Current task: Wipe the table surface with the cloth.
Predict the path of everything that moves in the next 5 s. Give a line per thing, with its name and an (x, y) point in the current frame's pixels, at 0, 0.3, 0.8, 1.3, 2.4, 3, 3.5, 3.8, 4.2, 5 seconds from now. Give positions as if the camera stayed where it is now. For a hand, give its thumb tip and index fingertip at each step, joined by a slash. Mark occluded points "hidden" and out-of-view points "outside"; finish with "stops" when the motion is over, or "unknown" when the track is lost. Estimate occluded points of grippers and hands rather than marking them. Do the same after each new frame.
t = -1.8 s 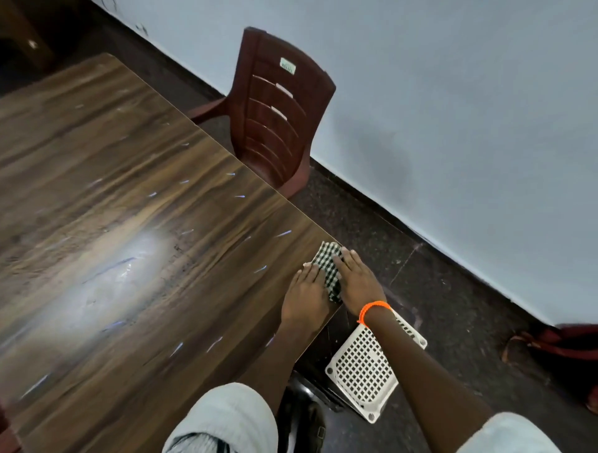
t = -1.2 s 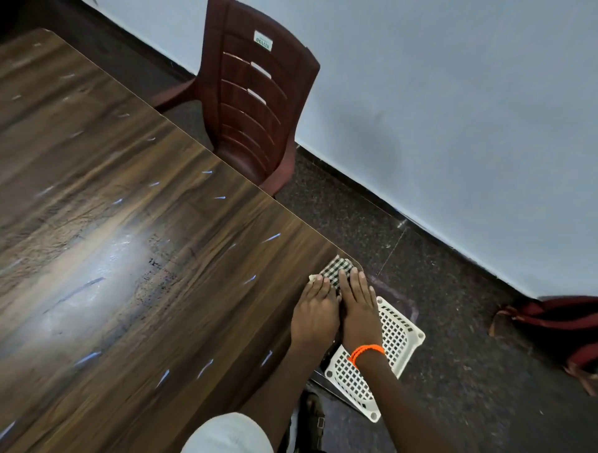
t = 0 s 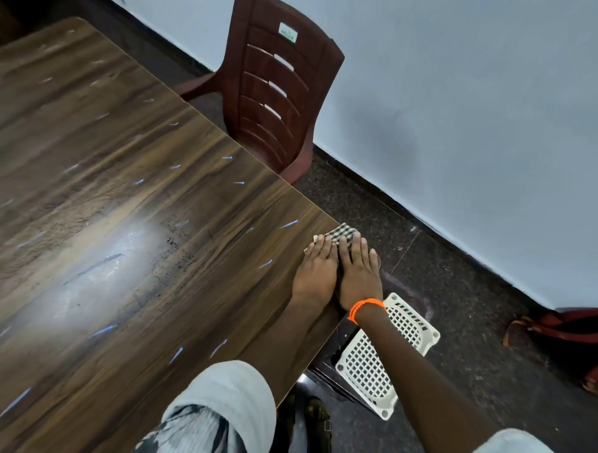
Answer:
green and white checkered cloth: (339, 236) (312, 265) (324, 252) (275, 296) (284, 335) (223, 387) (301, 330) (273, 363) (203, 439) (144, 432)
left hand: (330, 257)/(332, 234) (302, 292)/(307, 264) (318, 270)/(321, 246) (269, 329)/(273, 298) (281, 366)/(280, 332) (213, 439)/(221, 398) (295, 353)/(289, 325) (262, 391)/(263, 358) outside/(195, 450) outside/(135, 429)
right hand: (346, 268)/(348, 236) (318, 301)/(319, 268) (329, 278)/(334, 251) (286, 335)/(281, 299) (303, 366)/(299, 330) (244, 435)/(240, 387) (309, 355)/(317, 322) (286, 388)/(292, 355) outside/(226, 420) outside/(165, 412)

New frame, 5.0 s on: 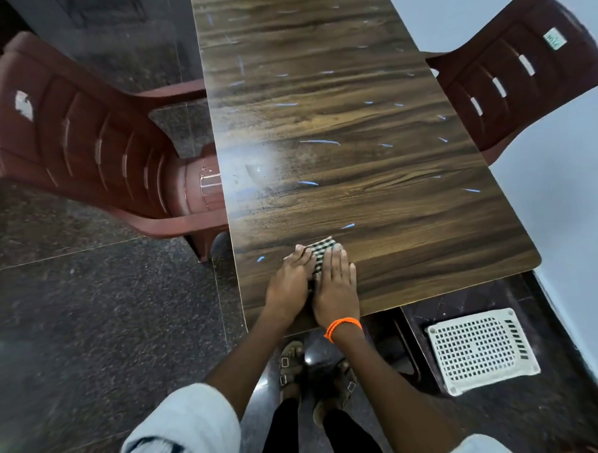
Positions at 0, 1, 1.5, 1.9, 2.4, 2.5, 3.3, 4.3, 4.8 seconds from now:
green and white checkered cloth: (319, 254) (267, 274) (290, 286) (257, 260) (262, 223) (248, 218) (244, 184) (260, 183) (326, 209)
left hand: (305, 271)/(314, 249) (255, 298)/(264, 269) (275, 305)/(283, 280) (250, 283)/(254, 256) (258, 247)/(262, 216) (248, 251)/(251, 215) (235, 201)/(246, 179) (245, 195)/(261, 181) (314, 212)/(328, 204)
right hand: (322, 276)/(334, 252) (271, 298)/(283, 273) (296, 310)/(305, 282) (265, 290)/(265, 262) (268, 247)/(271, 221) (253, 244)/(256, 218) (248, 207)/(253, 183) (251, 213)/(268, 190) (312, 232)/(333, 218)

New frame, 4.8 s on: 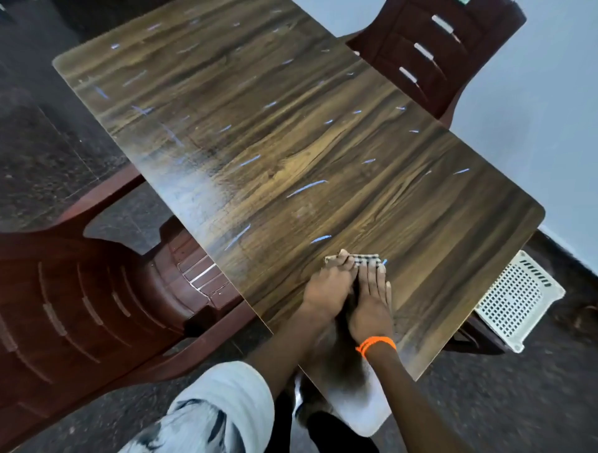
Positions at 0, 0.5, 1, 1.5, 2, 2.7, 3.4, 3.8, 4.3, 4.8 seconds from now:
green and white checkered cloth: (358, 262) (339, 283) (381, 244) (352, 263) (388, 210) (424, 230) (405, 222) (431, 183) (420, 202) (435, 163)
left hand: (352, 274)/(358, 256) (329, 306)/(342, 280) (375, 258)/(379, 238) (339, 282)/(353, 261) (377, 219)/(388, 207) (413, 235)/(426, 223) (393, 236)/(410, 222) (420, 190)/(432, 179) (407, 211)/(424, 201) (423, 173)/(435, 164)
right hand: (355, 291)/(367, 265) (342, 320)/(351, 286) (379, 275)/(391, 246) (343, 296)/(362, 269) (378, 238)/(396, 216) (410, 256)/(431, 237) (397, 247)/(414, 227) (423, 203)/(439, 187) (408, 226)/(426, 209) (429, 183)/(443, 166)

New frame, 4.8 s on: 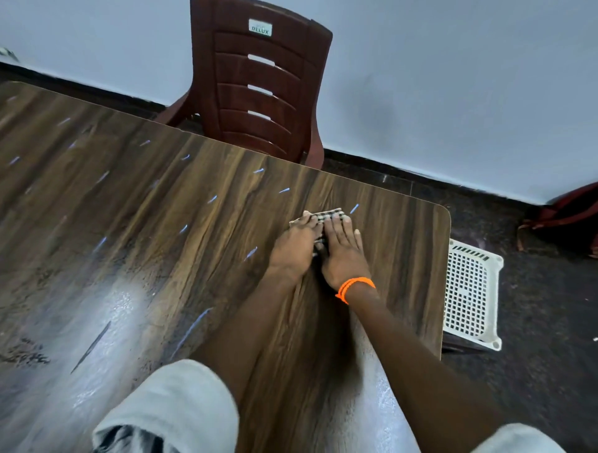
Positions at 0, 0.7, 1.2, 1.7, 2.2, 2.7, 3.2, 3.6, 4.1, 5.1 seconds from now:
green and white checkered cloth: (320, 220) (365, 204) (343, 224) (348, 179) (278, 194) (295, 222) (231, 274) (265, 262) (199, 320) (189, 383)
left hand: (314, 239)/(322, 221) (362, 215)/(362, 203) (336, 240)/(348, 221) (343, 186)/(342, 186) (275, 202)/(277, 194) (289, 236)/(293, 222) (225, 296)/(233, 270) (258, 280)/(261, 256) (194, 346)/(198, 313) (182, 415)/(185, 376)
right hand: (325, 246)/(330, 219) (366, 230)/(375, 205) (345, 252)/(353, 225) (347, 198)/(357, 178) (284, 211)/(287, 187) (307, 253)/(305, 219) (242, 306)/(241, 273) (280, 294)/(279, 258) (218, 355)/(214, 314) (226, 418)/(202, 376)

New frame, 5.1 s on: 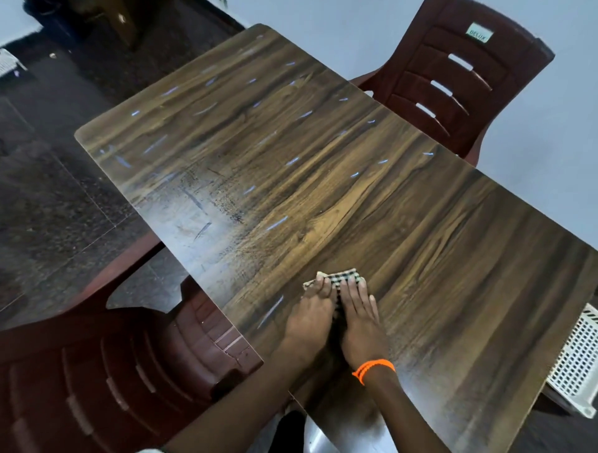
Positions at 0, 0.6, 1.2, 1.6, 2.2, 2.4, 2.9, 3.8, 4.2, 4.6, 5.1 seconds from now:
green and white checkered cloth: (335, 282) (275, 273) (309, 290) (249, 296) (357, 346) (383, 316) (281, 269) (236, 256) (220, 285) (263, 237) (205, 246)
left hand: (328, 299)/(336, 275) (271, 295)/(276, 269) (298, 302)/(302, 281) (240, 320)/(247, 292) (343, 361)/(347, 336) (370, 327)/(369, 315) (268, 278)/(269, 271) (219, 261)/(227, 257) (210, 300)/(216, 278) (247, 245)/(251, 237) (197, 263)/(199, 249)
right hand: (350, 321)/(346, 282) (288, 296)/(286, 262) (323, 323)/(322, 284) (258, 321)/(262, 287) (364, 384)/(371, 344) (388, 355)/(395, 317) (287, 289)/(292, 260) (244, 275)/(248, 248) (226, 307)/(228, 274) (273, 262)/(274, 234) (213, 264)/(212, 235)

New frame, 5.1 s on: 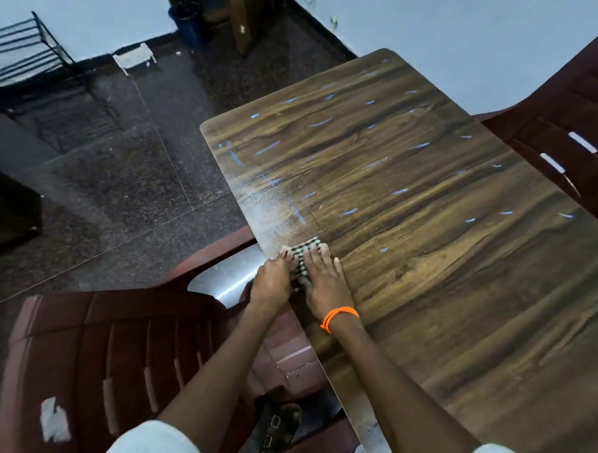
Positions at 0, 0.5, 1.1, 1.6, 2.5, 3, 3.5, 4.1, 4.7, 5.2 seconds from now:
green and white checkered cloth: (300, 259) (340, 269) (340, 284) (368, 229) (404, 218) (447, 269) (434, 211) (498, 244) (458, 231) (507, 197)
left hand: (291, 274)/(294, 260) (330, 276)/(332, 261) (329, 297)/(339, 274) (356, 235)/(358, 230) (393, 228)/(392, 224) (440, 277)/(440, 263) (425, 215)/(420, 213) (488, 245)/(485, 238) (453, 232)/(450, 228) (494, 202)/(493, 195)
right hand: (303, 278)/(308, 249) (344, 290)/(348, 260) (344, 312)/(349, 281) (370, 250)/(377, 225) (406, 237)/(413, 213) (445, 295)/(455, 265) (435, 231)/(442, 206) (495, 265)/(508, 241) (461, 246)/(471, 222) (503, 215)/(515, 194)

